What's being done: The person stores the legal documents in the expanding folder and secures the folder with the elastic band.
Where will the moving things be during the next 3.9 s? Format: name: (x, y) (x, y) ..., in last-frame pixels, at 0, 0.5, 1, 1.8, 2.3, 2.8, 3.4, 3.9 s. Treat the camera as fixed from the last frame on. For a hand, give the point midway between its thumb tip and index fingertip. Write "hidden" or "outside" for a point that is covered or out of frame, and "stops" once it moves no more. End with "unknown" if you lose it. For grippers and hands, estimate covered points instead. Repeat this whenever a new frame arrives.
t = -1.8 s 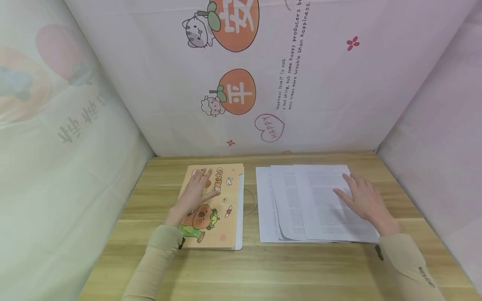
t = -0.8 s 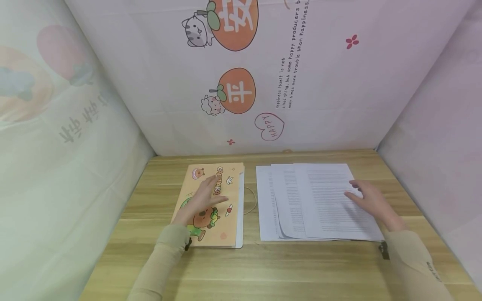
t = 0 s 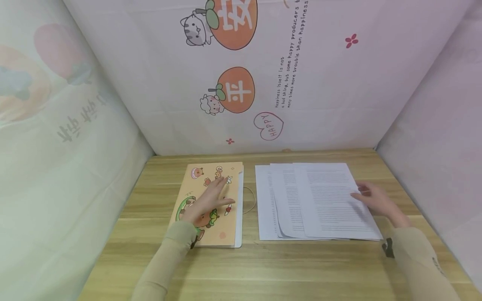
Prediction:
right hand: (359, 189) (361, 189) (362, 193) (361, 197) stops

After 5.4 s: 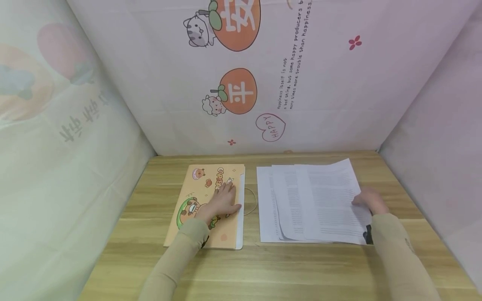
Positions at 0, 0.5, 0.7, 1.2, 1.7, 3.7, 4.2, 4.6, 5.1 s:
printed white document sheets: (331, 201) (332, 201) (332, 201) (333, 200) (334, 200) (330, 191) (323, 188) (314, 187) (295, 183)
left hand: (243, 196) (242, 193) (242, 192) (240, 188) (240, 187) (234, 190) (233, 185) stops

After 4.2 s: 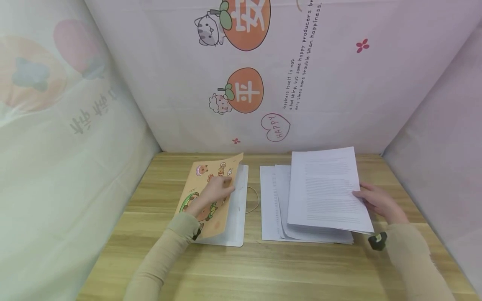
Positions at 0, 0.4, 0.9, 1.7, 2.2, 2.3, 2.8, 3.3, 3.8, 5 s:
printed white document sheets: (326, 189) (317, 188) (298, 183) (278, 186) (270, 187) (269, 188) (262, 190) (258, 190) stops
right hand: (358, 188) (349, 187) (330, 183) (307, 184) (299, 184) (298, 184) (292, 185) (285, 186) stops

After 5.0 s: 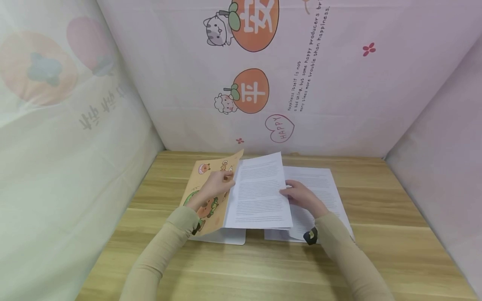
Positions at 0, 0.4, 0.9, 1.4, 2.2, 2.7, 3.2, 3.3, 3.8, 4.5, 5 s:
printed white document sheets: (258, 191) (255, 191) (251, 195) (250, 195) (242, 193) (242, 195) (239, 196) (239, 196) (236, 196) stops
right hand: (285, 188) (282, 188) (279, 189) (282, 190) (273, 189) (272, 187) (267, 186) (266, 186) (261, 186) (254, 184) (249, 184)

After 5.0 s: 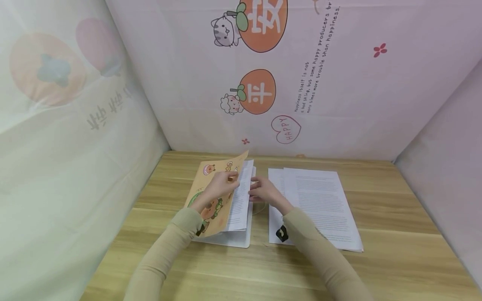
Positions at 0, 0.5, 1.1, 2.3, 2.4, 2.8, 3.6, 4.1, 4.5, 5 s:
right hand: (254, 186) (251, 186) (248, 184) (285, 184) (290, 184) (311, 188) (338, 196) (346, 199) (350, 202) (350, 206)

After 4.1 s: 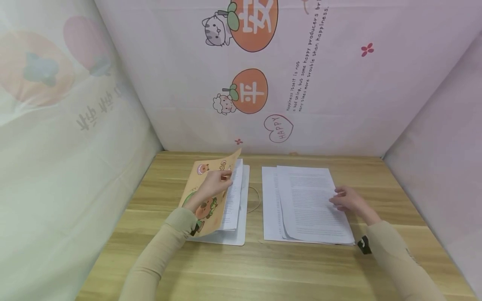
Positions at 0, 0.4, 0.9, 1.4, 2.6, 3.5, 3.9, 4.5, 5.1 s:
right hand: (339, 196) (342, 198) (342, 202) (338, 206) (337, 205) (339, 203) (346, 200) stops

